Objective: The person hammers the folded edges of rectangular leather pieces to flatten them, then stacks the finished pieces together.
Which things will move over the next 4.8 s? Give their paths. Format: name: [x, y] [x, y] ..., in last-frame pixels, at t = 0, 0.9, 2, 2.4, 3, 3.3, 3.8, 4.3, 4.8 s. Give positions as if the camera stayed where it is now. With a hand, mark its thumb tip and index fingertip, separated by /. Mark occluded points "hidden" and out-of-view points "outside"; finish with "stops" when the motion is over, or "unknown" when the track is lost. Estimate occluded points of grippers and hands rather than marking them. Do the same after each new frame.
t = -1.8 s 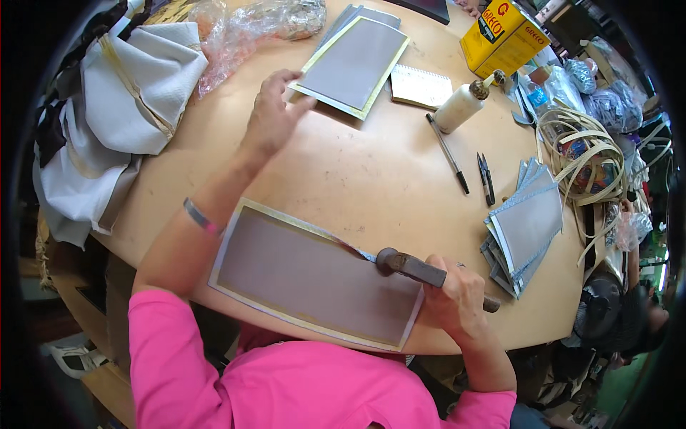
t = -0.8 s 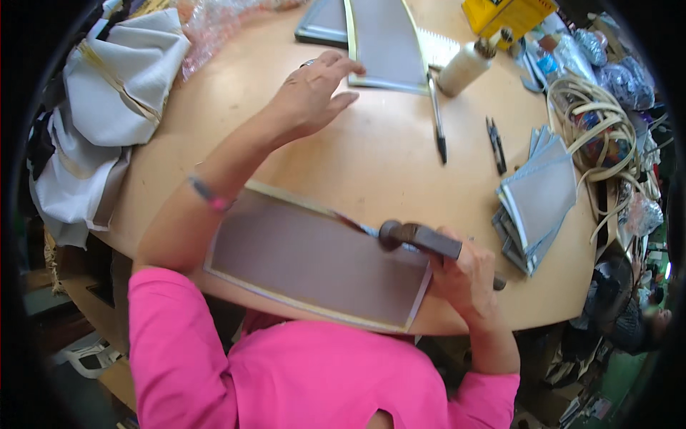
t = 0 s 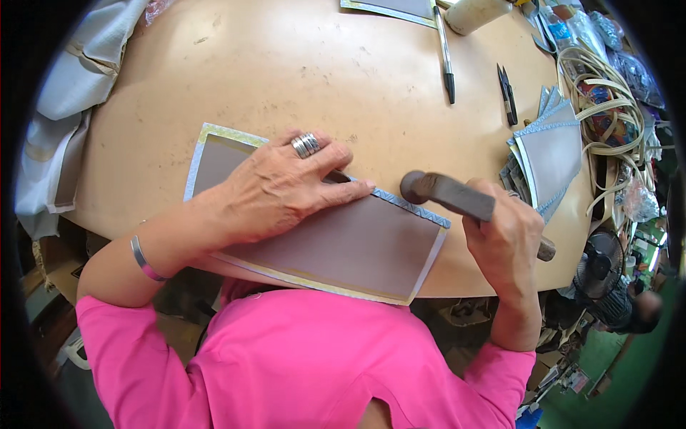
metal hammer with wooden handle: [463, 199] [467, 209] [447, 197] [456, 189] [437, 188] [419, 185] [388, 173] [367, 158] [345, 167]
grey rectangular leather piece: [322, 231] [345, 237] [340, 239] [335, 233] [323, 234] [318, 233] [312, 234] [300, 233] [290, 230]
left hand: [328, 194]/[362, 184] [341, 209]/[361, 194] [346, 203]/[360, 195] [316, 193]/[336, 186] [296, 184]/[310, 174] [287, 189]/[305, 184] [273, 184]/[285, 177] [253, 178]/[270, 168] [247, 182]/[256, 160]
right hand: [473, 202]/[470, 201] [473, 211]/[473, 214] [459, 201]/[450, 199] [460, 191]/[456, 192] [450, 183]/[438, 179] [420, 175]/[412, 169] [399, 168]/[396, 163] [384, 158]/[373, 155] [360, 153]/[348, 150]

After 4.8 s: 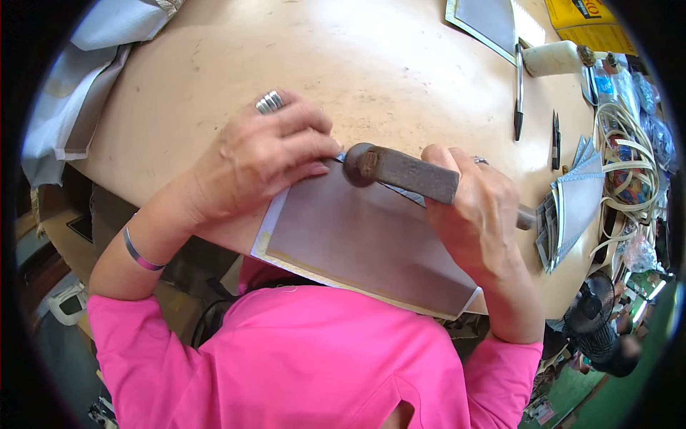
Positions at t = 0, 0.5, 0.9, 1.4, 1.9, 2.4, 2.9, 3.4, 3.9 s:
metal hammer with wooden handle: [427, 179] [434, 146] [385, 139] [332, 134] [461, 157] [492, 152] [511, 148] [503, 179] [472, 268]
grey rectangular leather piece: [367, 232] [363, 233] [362, 231] [363, 240] [394, 248] [374, 128] [333, 81] [349, 107] [365, 206]
left hand: [314, 169]/[335, 149] [295, 176]/[306, 146] [290, 168]/[297, 104] [299, 170]/[294, 57] [306, 181]/[325, 155] [411, 135]/[460, 107] [299, 143]/[347, 118] [308, 171]/[354, 155] [436, 199]/[458, 179]
right hand: [442, 169]/[434, 164] [430, 154]/[427, 145] [394, 142]/[398, 138] [352, 128]/[361, 126] [470, 165]/[466, 162] [497, 175]/[498, 166] [514, 157]/[515, 147] [509, 188]/[511, 185] [485, 256]/[488, 252]

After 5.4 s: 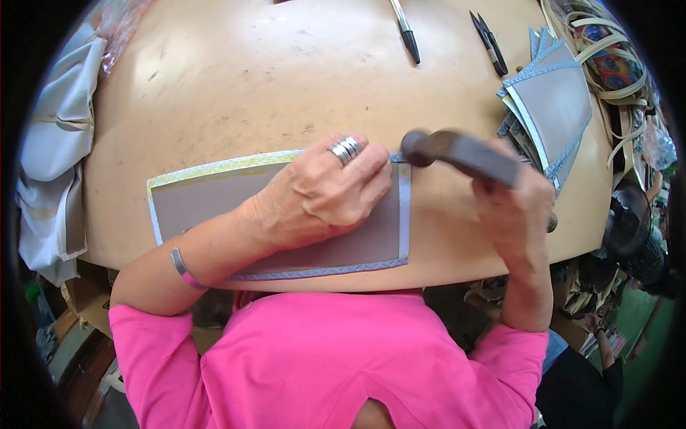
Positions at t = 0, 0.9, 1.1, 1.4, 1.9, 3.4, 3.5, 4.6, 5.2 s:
metal hammer with wooden handle: [479, 160] [435, 164] [471, 157] [476, 167] [451, 169] [445, 205] [434, 215] [449, 207] [423, 192]
grey rectangular leather piece: [284, 214] [273, 222] [271, 229] [287, 229] [285, 230] [315, 237] [315, 237] [338, 241] [333, 242]
left hand: [359, 182]/[385, 161] [318, 190]/[334, 174] [304, 191]/[322, 166] [323, 204]/[352, 183] [309, 199]/[320, 185] [325, 211]/[334, 200] [322, 211]/[333, 199] [312, 205]/[331, 193] [290, 205]/[309, 188]
right hand: [480, 161]/[477, 152] [450, 157]/[441, 155] [474, 162]/[470, 161] [485, 167]/[481, 166] [456, 173]/[449, 172] [457, 187]/[450, 186] [450, 192]/[442, 191] [460, 198]/[458, 199] [440, 189]/[426, 185]

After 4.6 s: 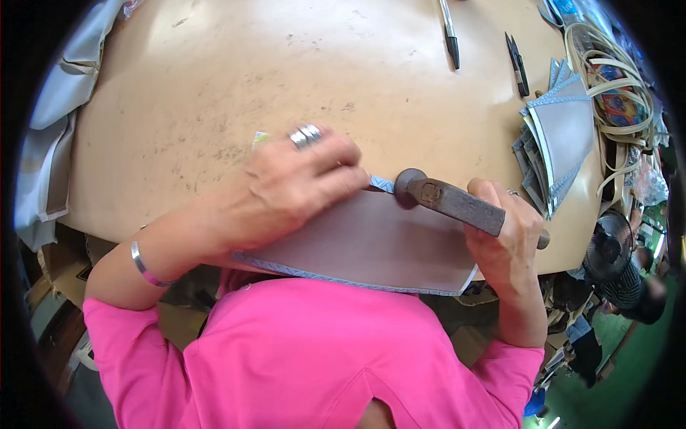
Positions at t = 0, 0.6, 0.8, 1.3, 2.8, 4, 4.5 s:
metal hammer with wooden handle: [463, 207] [444, 190] [442, 194] [430, 176] [339, 160] [420, 171] [505, 179]
grey rectangular leather piece: [356, 227] [356, 228] [354, 229] [353, 230] [343, 231] [355, 231] [561, 80]
left hand: [332, 188]/[357, 178] [308, 185]/[334, 169] [296, 185]/[314, 174] [273, 182]/[296, 166] [249, 185]/[233, 119] [324, 216]/[333, 178] unknown
right hand: [473, 200]/[473, 201] [459, 190]/[449, 184] [446, 182]/[437, 178] [434, 170]/[430, 170] [342, 145]/[338, 141] [432, 157]/[430, 153] [448, 144]/[448, 132]

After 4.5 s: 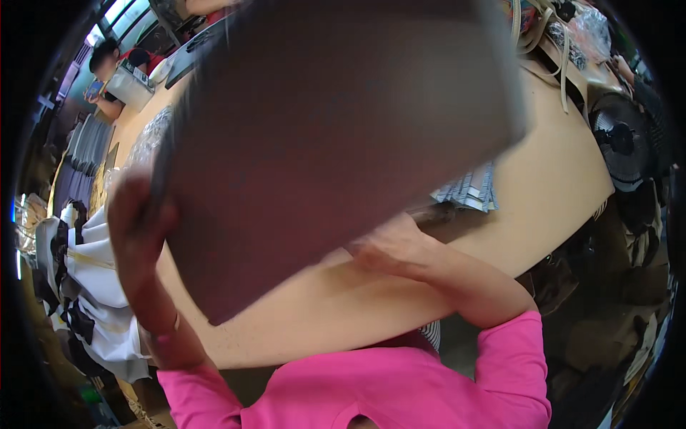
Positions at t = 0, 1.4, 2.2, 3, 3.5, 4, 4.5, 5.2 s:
metal hammer with wooden handle: [413, 220] [361, 231] [386, 271] [394, 215] [383, 223] [382, 226] [379, 232] [376, 232]
grey rectangular leather piece: [332, 134] [465, 139] stops
grey rectangular leather piece: hidden [250, 262] [284, 297] [278, 300] [275, 300] [268, 301] stops
left hand: [173, 205]/[175, 172] [189, 294]/[189, 258] [303, 262]/[304, 236] [316, 266]/[328, 247] [315, 262]/[315, 252] [295, 253]/[285, 257] [293, 231]/[287, 244] [308, 238]/[297, 241]
right hand: [339, 238]/[334, 230] [376, 236]/[362, 229] [387, 264]/[387, 264] [398, 227]/[384, 219] [390, 226]/[381, 221] [389, 228]/[383, 225] [386, 229]/[381, 229] [383, 230]/[380, 229]

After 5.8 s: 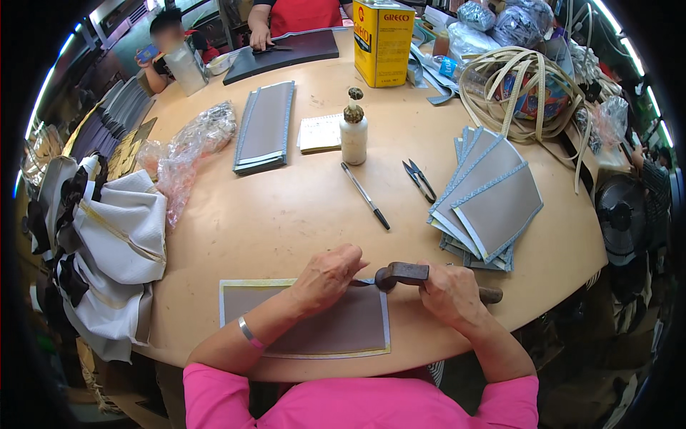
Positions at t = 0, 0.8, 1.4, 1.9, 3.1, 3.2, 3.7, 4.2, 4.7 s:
metal hammer with wooden handle: [418, 276] [421, 275] [427, 268] [434, 271] [444, 285] [425, 301] [436, 288] [433, 303] [447, 310]
grey rectangular leather piece: [307, 319] [307, 319] [308, 319] [309, 327] [329, 332] [329, 332] [327, 333] [327, 333] [347, 336]
left hand: [363, 264]/[349, 266] [358, 248]/[354, 239] [349, 290]/[359, 278] [340, 305]/[361, 292] [352, 317]/[367, 306] [353, 317]/[363, 307] [338, 318]/[341, 310] [336, 317]/[336, 307] [371, 320]/[372, 309]
right hand: [425, 276]/[422, 273] [427, 275]/[421, 269] [435, 274]/[432, 270] [436, 274]/[433, 275] [442, 291]/[440, 292] [434, 294]/[430, 294] [437, 288]/[436, 289] [437, 299]/[436, 299] [450, 307]/[449, 303]

